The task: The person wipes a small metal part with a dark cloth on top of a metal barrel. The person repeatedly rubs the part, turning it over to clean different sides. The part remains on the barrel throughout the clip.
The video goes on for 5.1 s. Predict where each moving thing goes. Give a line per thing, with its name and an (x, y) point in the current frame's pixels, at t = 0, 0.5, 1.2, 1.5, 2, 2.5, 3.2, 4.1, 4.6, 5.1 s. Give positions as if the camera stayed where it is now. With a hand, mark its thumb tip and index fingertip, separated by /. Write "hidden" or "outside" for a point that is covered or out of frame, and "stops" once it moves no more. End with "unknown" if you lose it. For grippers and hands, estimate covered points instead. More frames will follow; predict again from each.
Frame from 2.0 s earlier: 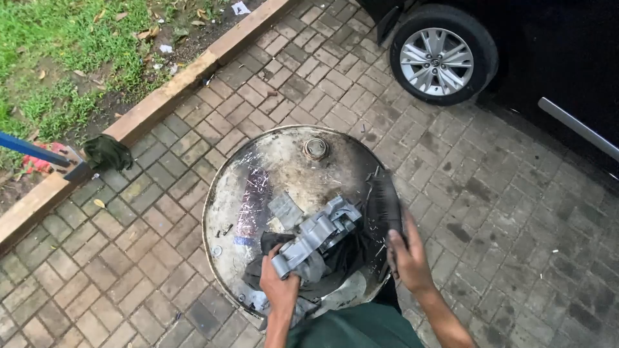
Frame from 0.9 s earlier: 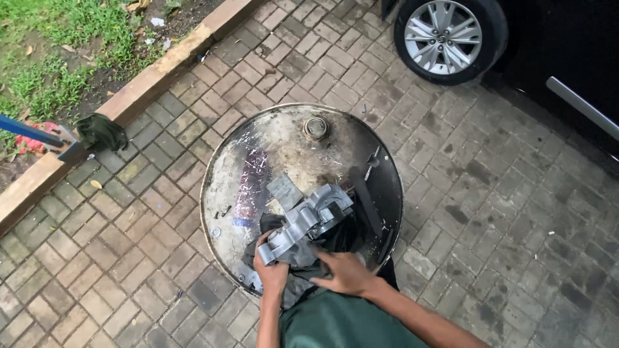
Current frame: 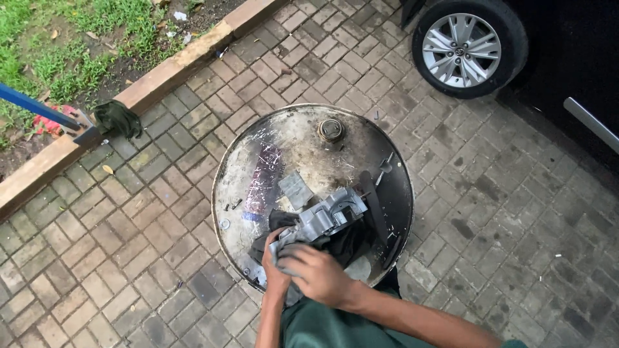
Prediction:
silver cast metal part: (321, 221) (327, 221) (340, 222) (342, 218) (343, 220) (341, 218) (340, 219) (315, 224) (313, 225) (310, 210)
dark grey cloth: (302, 253) (296, 246) (320, 243) (315, 232) (338, 242) (335, 239) (346, 243) (342, 260) (332, 258) (322, 259)
left hand: (292, 248)/(289, 231) (294, 247)/(287, 235) (309, 253)/(303, 226) (305, 252)/(302, 227) (310, 254)/(305, 221) (306, 256)/(308, 221) (310, 244)/(306, 220) (283, 244)/(284, 228) (284, 238)/(284, 224) (284, 228)/(275, 220)
right hand: (292, 270)/(279, 265) (296, 278)/(278, 249) (342, 267)/(334, 225) (334, 260)/(312, 233) (380, 239)/(354, 222) (364, 246)/(344, 215) (369, 229)/(370, 199) (359, 252)/(353, 253) (353, 247)/(369, 225) (346, 250)/(347, 238)

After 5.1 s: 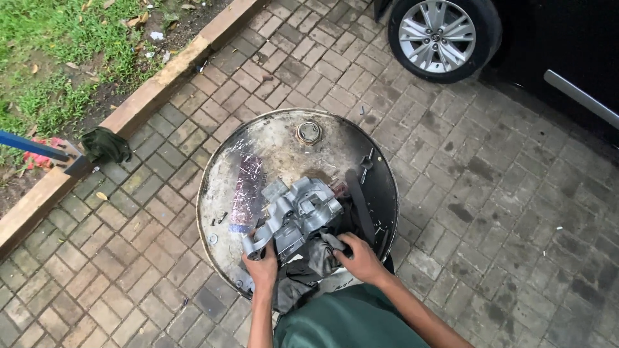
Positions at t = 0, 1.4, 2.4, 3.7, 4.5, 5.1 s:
silver cast metal part: (294, 216) (312, 243) (322, 223) (327, 225) (325, 226) (320, 219)
dark grey cloth: (309, 263) (330, 253) stops
dark wire brush: (360, 204) (360, 204) (360, 204) (384, 195) (352, 203) (366, 215)
left hand: (270, 237)/(260, 230) (294, 267)/(280, 251) (337, 245)/(293, 210) (331, 250)/(308, 241) (331, 249)/(305, 226) (328, 240)/(301, 234)
right hand: (333, 250)/(335, 238) (352, 213)/(346, 207) (349, 211)/(348, 200) (379, 207)/(380, 201) (356, 219)/(349, 189) (374, 236)/(364, 206)

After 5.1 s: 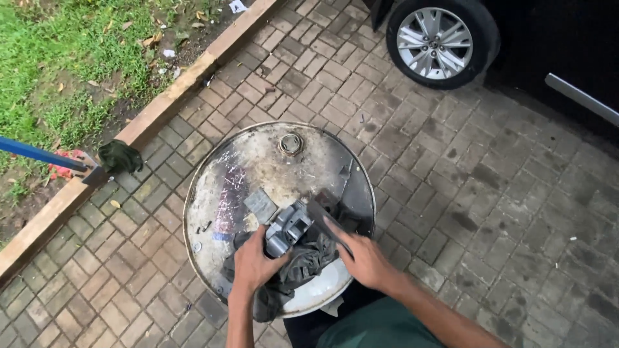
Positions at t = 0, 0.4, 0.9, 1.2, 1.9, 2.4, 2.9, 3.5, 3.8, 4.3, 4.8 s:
dark wire brush: (329, 225) (317, 211) (317, 218) (305, 196) (315, 211) (310, 203) (309, 198) (306, 202) (305, 212) (310, 202) (304, 202)
left hand: (292, 249)/(270, 243) (292, 256)/(271, 237) (289, 255)/(272, 236) (295, 259)/(271, 248) (297, 263)/(275, 250) (296, 260)/(272, 248) (295, 257)/(274, 247) (290, 252)/(269, 242) (286, 245)/(269, 236) (293, 255)/(272, 243) (295, 252)/(271, 240)
right hand: (337, 246)/(328, 216) (323, 229)/(315, 199) (323, 239)/(319, 207) (310, 212)/(307, 184) (319, 229)/(318, 196) (309, 226)/(313, 193) (309, 216)/(313, 186) (309, 223)/(308, 187) (311, 234)/(307, 198) (314, 222)/(310, 187) (308, 223)/(303, 187)

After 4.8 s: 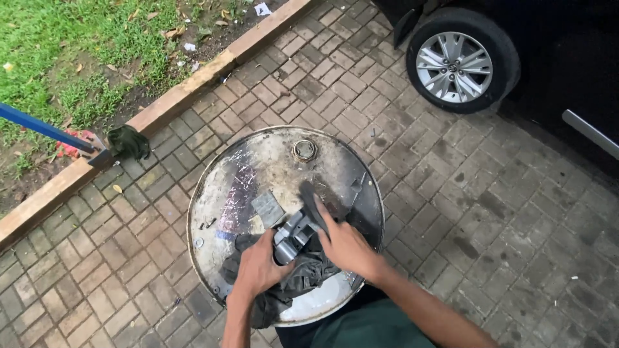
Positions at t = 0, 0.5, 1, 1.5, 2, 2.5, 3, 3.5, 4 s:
dark wire brush: (315, 210) (316, 204) (310, 201) (307, 200) (318, 218) (328, 220) (328, 225) (325, 223) (332, 230)
left hand: (301, 260)/(277, 245) (298, 258)/(278, 235) (293, 255)/(279, 227) (288, 255)/(279, 225) (288, 253)/(277, 223) (294, 257)/(281, 226) (291, 256)/(278, 226) (293, 255)/(281, 224) (294, 259)/(285, 222)
right hand: (318, 232)/(316, 194) (320, 224)/(319, 191) (313, 223)/(314, 187) (315, 223)/(311, 195) (329, 242)/(316, 212) (338, 242)/(326, 212) (342, 250)/(331, 221) (336, 247)/(327, 216) (336, 248)/(332, 212)

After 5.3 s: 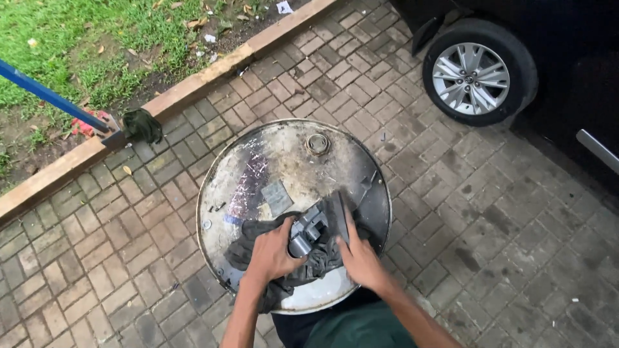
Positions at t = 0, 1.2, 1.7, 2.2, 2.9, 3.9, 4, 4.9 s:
dark wire brush: (339, 218) (341, 222) (348, 233) (346, 224) (336, 207) (347, 224) (349, 225) (346, 233)
left hand: (307, 256)/(293, 220) (307, 259)/(293, 223) (304, 249)/(289, 220) (301, 248)/(289, 216) (299, 254)/(290, 219) (294, 256)/(286, 224) (294, 255)/(290, 221) (298, 251)/(292, 214)
right hand: (338, 237)/(345, 206) (343, 245)/(346, 209) (351, 253)/(349, 218) (353, 242)/(345, 216) (340, 224)/(335, 196) (350, 238)/(348, 213) (352, 241)/(350, 212) (349, 248)/(351, 219)

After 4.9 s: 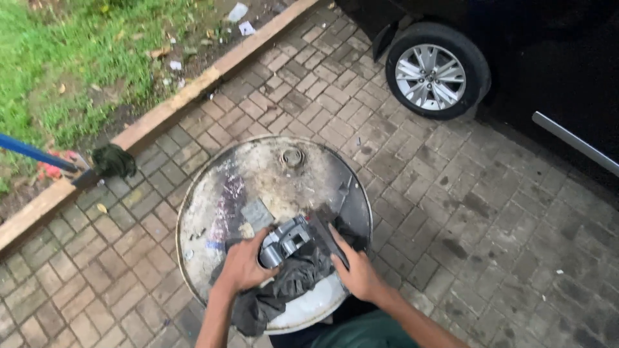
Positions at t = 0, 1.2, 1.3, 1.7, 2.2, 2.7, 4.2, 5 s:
dark wire brush: (327, 241) (333, 214) (325, 218) (319, 218) (307, 208) (304, 205) (320, 232) (305, 215)
left hand: (282, 266)/(273, 229) (278, 264)/(269, 227) (282, 260)/(265, 220) (294, 252)/(262, 225) (287, 252)/(270, 233) (283, 254)/(270, 232) stops
right hand: (332, 256)/(330, 227) (327, 232)/(332, 240) (318, 235)/(321, 237) (326, 231)/(327, 216) (314, 218)/(305, 197) (312, 222)/(301, 198) (324, 251)/(320, 221) (312, 233)/(307, 206)

